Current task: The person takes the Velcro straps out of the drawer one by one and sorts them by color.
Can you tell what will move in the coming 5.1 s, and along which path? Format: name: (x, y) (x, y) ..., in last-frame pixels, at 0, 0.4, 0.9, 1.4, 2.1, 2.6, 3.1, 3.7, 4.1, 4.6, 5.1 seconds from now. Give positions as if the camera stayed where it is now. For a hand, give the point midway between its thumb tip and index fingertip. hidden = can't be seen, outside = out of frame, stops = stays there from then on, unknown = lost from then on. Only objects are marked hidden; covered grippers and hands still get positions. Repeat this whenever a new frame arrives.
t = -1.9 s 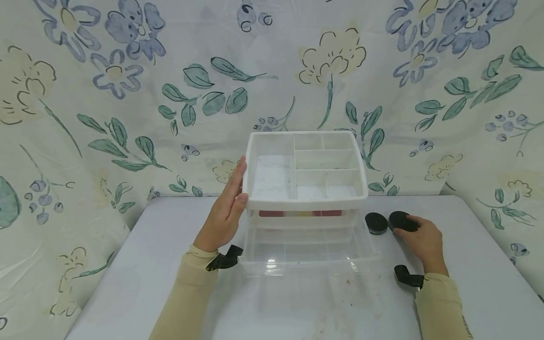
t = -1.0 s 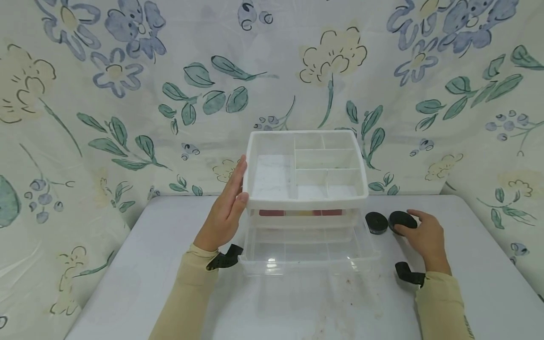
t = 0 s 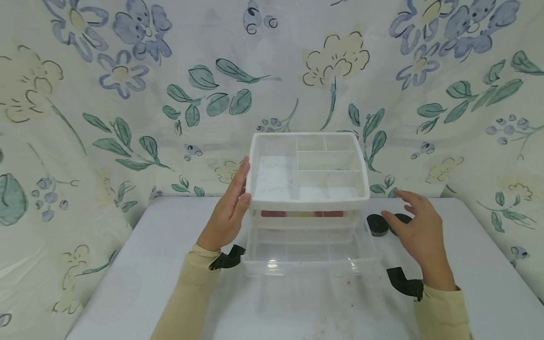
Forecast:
clear plastic drawer with dividers: (311, 246) (311, 246) (311, 246) (311, 246) (311, 246) (312, 245) (312, 238) (311, 231) (311, 226) (310, 220) (310, 219)
right hand: (374, 202) (372, 205) (380, 226) (364, 259) (336, 269) (329, 266) (324, 257) (322, 243) (320, 235) (316, 226) (314, 222)

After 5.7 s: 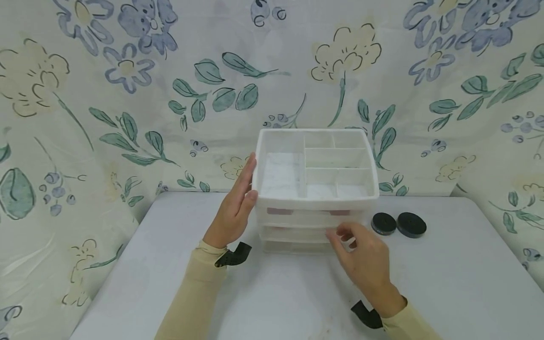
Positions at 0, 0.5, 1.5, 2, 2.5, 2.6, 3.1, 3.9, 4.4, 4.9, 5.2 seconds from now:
clear plastic drawer: (310, 234) (310, 234) (312, 233) (312, 234) (312, 238) (312, 239) (310, 244) (310, 254) stops
right hand: (317, 232) (308, 243) (297, 239) (295, 238) (296, 247) (296, 249) (297, 262) (297, 280) (296, 284) (297, 288) (304, 278)

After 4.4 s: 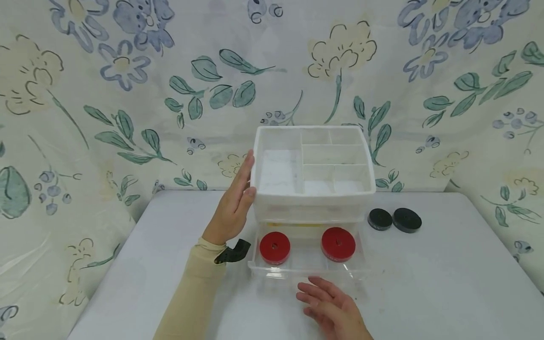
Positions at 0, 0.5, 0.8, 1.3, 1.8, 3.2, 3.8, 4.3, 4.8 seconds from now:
right hand: (294, 280) (295, 283) (303, 273) (311, 249) (326, 230) (316, 243) (316, 244) (316, 245) (314, 249)

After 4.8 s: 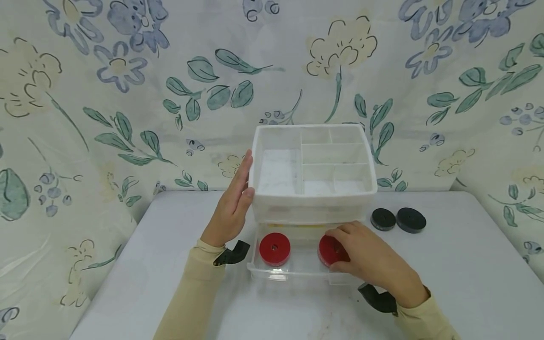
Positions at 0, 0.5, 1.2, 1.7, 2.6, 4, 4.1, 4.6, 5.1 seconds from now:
red Velcro roll: (334, 250) (334, 247) (341, 243) (353, 242) (382, 236) (387, 227) (387, 227) (382, 233) (381, 238)
right hand: (314, 251) (312, 247) (319, 243) (332, 244) (360, 238) (363, 226) (363, 226) (360, 232) (359, 238)

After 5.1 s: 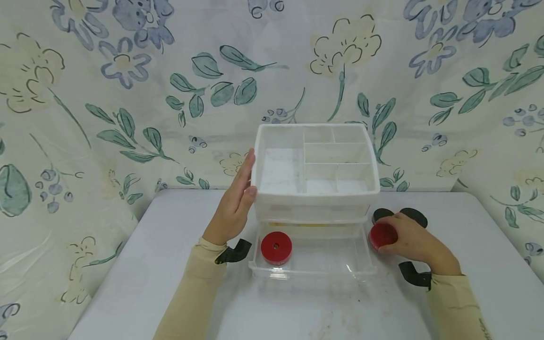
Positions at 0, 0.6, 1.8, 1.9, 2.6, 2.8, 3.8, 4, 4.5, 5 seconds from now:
right hand: (361, 237) (360, 240) (360, 237) (362, 233) (373, 215) (374, 214) (324, 237) (310, 244) (288, 255) (278, 250)

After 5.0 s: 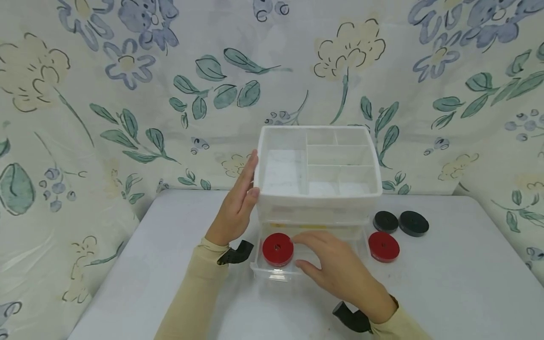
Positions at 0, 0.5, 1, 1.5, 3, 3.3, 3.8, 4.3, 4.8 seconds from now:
red Velcro roll: (278, 249) (278, 249) (277, 249) (277, 250) (281, 250) (285, 249) (295, 245) (311, 243) (325, 242)
right hand: (280, 252) (267, 252) (265, 253) (264, 250) (265, 251) (269, 252) (280, 248) (295, 246) (309, 245)

